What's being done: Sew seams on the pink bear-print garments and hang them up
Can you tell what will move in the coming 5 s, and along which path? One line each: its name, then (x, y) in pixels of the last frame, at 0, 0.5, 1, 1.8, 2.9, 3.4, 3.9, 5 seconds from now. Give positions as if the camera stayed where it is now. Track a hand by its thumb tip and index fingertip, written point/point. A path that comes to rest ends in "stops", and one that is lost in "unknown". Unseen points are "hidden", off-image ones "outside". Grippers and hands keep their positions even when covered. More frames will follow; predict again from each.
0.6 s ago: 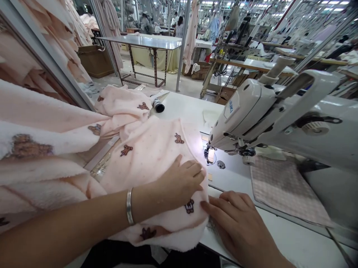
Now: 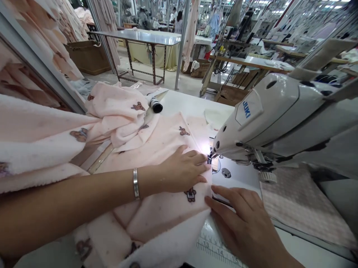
pink bear-print garment: (145, 160) (149, 146) (136, 157) (132, 156) (136, 154) (136, 146) (139, 164) (146, 207)
left hand: (206, 180)/(209, 171) (207, 156)/(201, 159) (194, 238)/(205, 232) (182, 188)/(181, 188) (197, 207)/(198, 196) (205, 179)/(208, 172) unknown
right hand: (217, 208)/(207, 202) (215, 180)/(209, 174) (136, 239)/(116, 203) (215, 211)/(203, 201) (224, 176)/(223, 178) (225, 156)/(228, 150) (227, 162)/(229, 158) (218, 203)/(217, 177)

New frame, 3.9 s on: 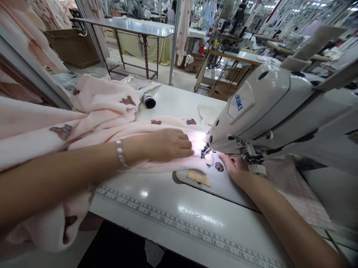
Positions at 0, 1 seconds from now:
pink bear-print garment: (132, 160) (140, 202)
right hand: (220, 155)/(222, 150) (211, 193)/(210, 169)

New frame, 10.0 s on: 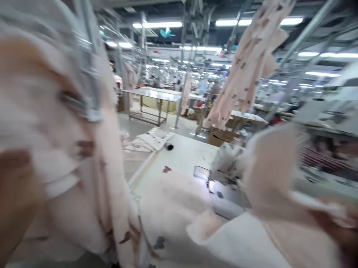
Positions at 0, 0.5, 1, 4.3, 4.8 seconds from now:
pink bear-print garment: (162, 212) (162, 212) (162, 212) (162, 189) (163, 187)
plain pink fleece piece: hidden outside (263, 245) (199, 229) (199, 230)

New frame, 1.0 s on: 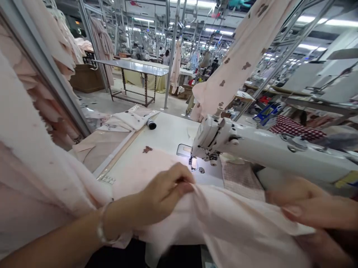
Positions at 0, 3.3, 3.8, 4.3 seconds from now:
pink bear-print garment: (137, 179) (142, 169) (143, 167) (144, 174)
plain pink fleece piece: (235, 227) (177, 204) (177, 205) (185, 210)
left hand: (192, 187)/(197, 190) (192, 180)/(193, 166) (192, 181)/(192, 167) (191, 195)/(188, 179)

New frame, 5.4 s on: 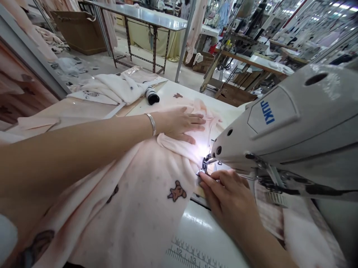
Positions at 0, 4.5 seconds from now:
pink bear-print garment: (143, 190) (142, 210)
left hand: (195, 143)/(206, 130) (206, 190)/(198, 181)
right hand: (206, 183)/(200, 173) outside

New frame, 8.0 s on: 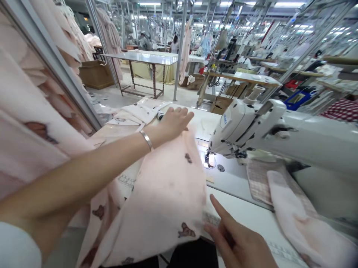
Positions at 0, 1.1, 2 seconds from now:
pink bear-print garment: (162, 190) (170, 189) (170, 170)
left hand: (189, 126)/(191, 121) (211, 172)/(206, 175) (207, 185)/(209, 173)

